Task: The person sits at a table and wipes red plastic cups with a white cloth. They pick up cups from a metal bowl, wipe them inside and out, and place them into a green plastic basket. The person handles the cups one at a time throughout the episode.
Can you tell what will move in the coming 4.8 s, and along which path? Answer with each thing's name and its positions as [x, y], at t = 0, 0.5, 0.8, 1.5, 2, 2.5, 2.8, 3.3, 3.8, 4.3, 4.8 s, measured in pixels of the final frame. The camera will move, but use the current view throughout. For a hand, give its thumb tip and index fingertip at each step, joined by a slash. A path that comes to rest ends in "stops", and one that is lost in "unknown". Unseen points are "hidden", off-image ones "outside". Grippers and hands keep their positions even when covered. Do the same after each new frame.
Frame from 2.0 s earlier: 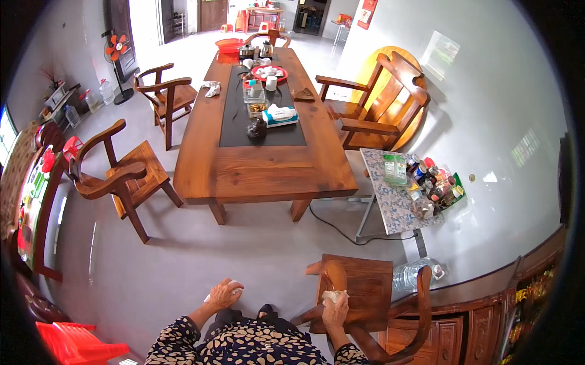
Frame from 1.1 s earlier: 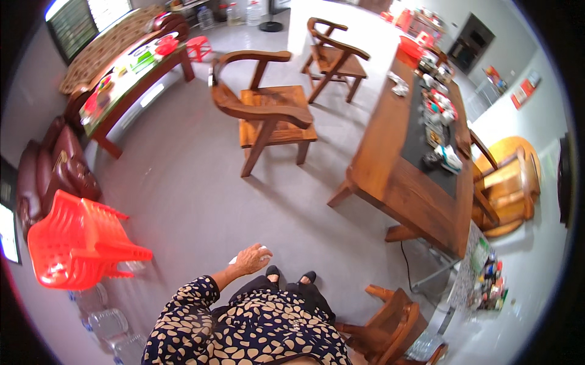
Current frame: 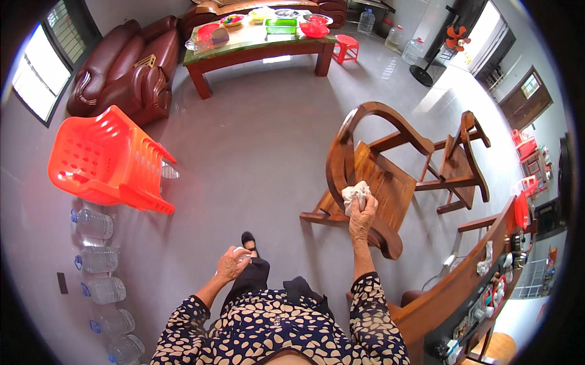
beige rag: [356, 194] [345, 172] [340, 163] [359, 117] [364, 95] [367, 81] [342, 40] [378, 52] [367, 29] [339, 15] [322, 15]
white cloth: [239, 253] [220, 182] [242, 145] [265, 78] [290, 67] [325, 50] [339, 43] [344, 36] [338, 41] hidden hidden
left hand: [249, 259]/[250, 254] [226, 184]/[227, 181] [247, 151]/[249, 149] [270, 81]/[272, 82] [294, 67]/[294, 70] [329, 46]/[326, 53] [342, 41]/[342, 45] [347, 34]/[346, 38] [351, 41]/[351, 43] [347, 32]/[349, 33] [350, 33]/[348, 35]
right hand: [355, 199]/[362, 196] [347, 177]/[353, 174] [327, 177]/[329, 176] [363, 126]/[365, 124] [385, 127]/[387, 126] [369, 83]/[368, 83] [342, 44]/[341, 44] [381, 53]/[381, 58] [367, 30]/[367, 31] [339, 17]/[337, 17] [321, 17]/[319, 17]

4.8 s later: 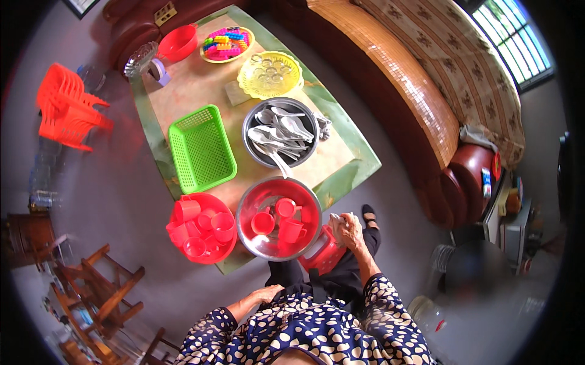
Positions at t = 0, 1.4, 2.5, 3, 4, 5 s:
beige rag: [337, 227] [342, 121] stops
white cloth: hidden hidden [282, 271] [225, 261] [267, 264] [258, 260]
large metal bowl: [279, 219] [279, 219] [277, 224] [289, 222] [345, 171] [345, 165]
red plastic basin of cups: [202, 228] [202, 228] [202, 228] [200, 233] [256, 222] [250, 218]
left hand: [280, 304]/[284, 295] [303, 269]/[300, 263] [274, 265]/[277, 265] [206, 252]/[214, 253] [253, 252]/[248, 248] [243, 248]/[243, 250]
right hand: [338, 222]/[339, 217] [336, 117]/[336, 105] [310, 205]/[306, 199] [324, 202]/[320, 197] [379, 175]/[378, 177] [379, 177]/[380, 166]

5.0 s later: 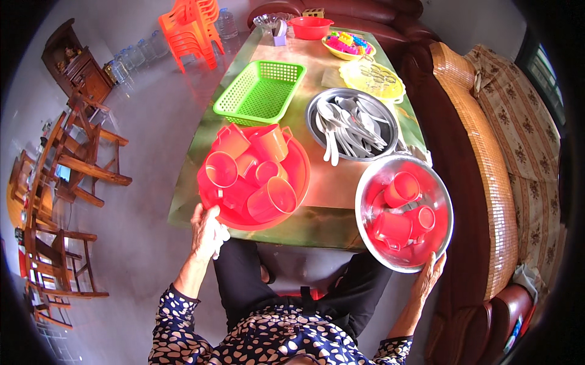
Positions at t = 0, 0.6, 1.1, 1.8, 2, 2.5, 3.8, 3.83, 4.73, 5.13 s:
white cloth: [218, 237] [204, 228] [213, 250] [394, 282] [439, 271] [440, 272] [417, 226] [417, 227] [359, 242] [349, 263]
red plastic basin of cups: [254, 178] [243, 171] stops
red plastic cup: [421, 221] [421, 221] [421, 221] [421, 221] [421, 221] [418, 228] [393, 252] [391, 250] [342, 262] [323, 292]
left hand: [215, 206]/[214, 210] [201, 195]/[201, 201] [199, 227]/[201, 224] [386, 296]/[388, 265] [391, 250]/[404, 229] [408, 244]/[422, 210] [393, 267]/[412, 226] [390, 266]/[406, 221] [348, 289]/[349, 237] [318, 317]/[337, 261]
right hand: [435, 253]/[440, 244] [434, 255]/[447, 247] [422, 258]/[442, 251] [382, 279]/[396, 269] [438, 271]/[445, 263] [441, 272]/[448, 265] [414, 228]/[406, 208] [413, 227]/[405, 208] [361, 231]/[355, 224] [336, 259]/[321, 248]

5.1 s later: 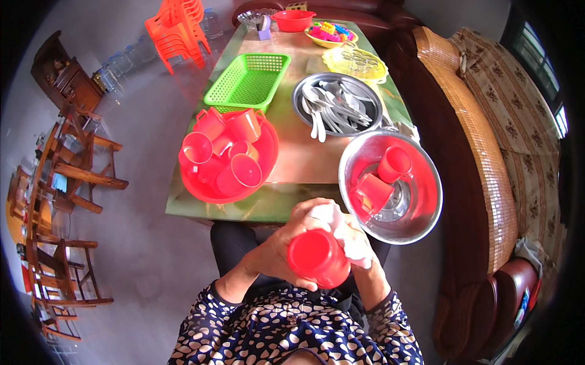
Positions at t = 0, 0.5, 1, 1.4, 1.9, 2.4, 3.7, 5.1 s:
white cloth: [342, 230] [335, 212] [309, 241] [320, 253] [306, 243] [327, 218] [327, 229] [328, 221]
red plastic cup: [318, 258] [304, 235] [287, 209] [301, 221] [311, 214] [302, 219] [299, 216] [306, 233]
left hand: [317, 288]/[330, 228] [307, 258]/[302, 203] [296, 221]/[283, 194] [295, 227]/[300, 202] [288, 218]/[319, 209] [283, 211]/[312, 205] [306, 221]/[302, 202] [321, 258]/[306, 208]
right hand: [328, 226]/[312, 218] [332, 220]/[315, 210] [312, 242]/[311, 226] [317, 254]/[307, 237] [322, 243]/[326, 226] [323, 237]/[328, 227] [327, 251]/[338, 224] [334, 222]/[333, 209]

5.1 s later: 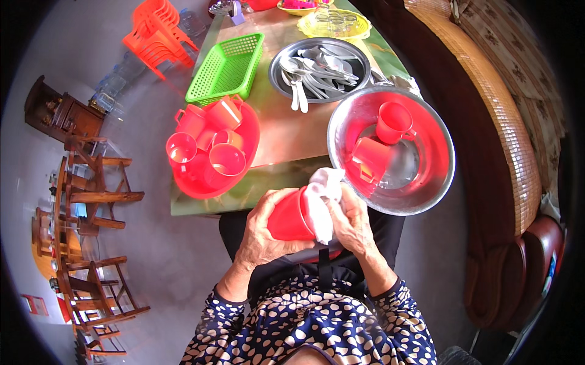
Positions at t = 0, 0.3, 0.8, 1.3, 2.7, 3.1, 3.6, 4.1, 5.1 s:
white cloth: [322, 199] [326, 200] [303, 178] [302, 222] [312, 176] [296, 226] [305, 209] [292, 250] [284, 182]
red plastic cup: [292, 217] [283, 197] [286, 205] [274, 201] [295, 217] [279, 206] [273, 218] [257, 213] [168, 216]
left hand: [315, 242]/[291, 189] [272, 203]/[277, 183] [277, 210]/[284, 186] [249, 206]/[279, 190] [274, 231]/[292, 197] [267, 217]/[281, 185] [253, 225]/[274, 182] [275, 231]/[237, 191] [161, 220]/[163, 207]
right hand: [328, 199]/[325, 185] [324, 205]/[329, 194] [311, 192]/[304, 176] [301, 231]/[301, 218] [318, 187]/[313, 176] [299, 229]/[294, 219] [307, 207]/[297, 201] [294, 228]/[290, 226] [275, 161]/[279, 167]

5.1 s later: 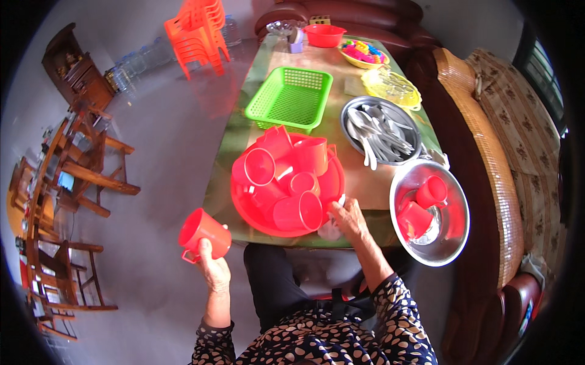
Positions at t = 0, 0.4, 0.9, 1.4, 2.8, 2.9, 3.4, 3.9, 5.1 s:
white cloth: [331, 225] [367, 242] [409, 188] [413, 184] [371, 213] [343, 240] [358, 262] [386, 239] [354, 286]
red plastic basin of cups: [288, 184] [313, 185] [398, 126] [399, 120] [400, 110] stops
red plastic cup: [205, 236] [209, 229] [251, 187] [292, 138] [230, 272] [253, 275] [319, 257] [350, 273] [336, 266]
green plastic basket: [290, 99] [290, 99] [290, 99] [287, 98] [277, 187] stops
left hand: [198, 240]/[196, 225] [206, 231]/[200, 219] [263, 191]/[249, 174] [303, 152]/[288, 121] [255, 294]/[225, 250] [274, 299]/[250, 258] [332, 269]/[312, 241] [365, 292]/[341, 252] [355, 284]/[321, 245]
right hand: [329, 205]/[327, 210] [369, 211]/[358, 209] [422, 168]/[419, 173] [423, 159]/[419, 159] [380, 199]/[377, 193] [345, 235]/[345, 221] [347, 271]/[345, 250] [386, 246]/[377, 233] [356, 262]/[334, 254]

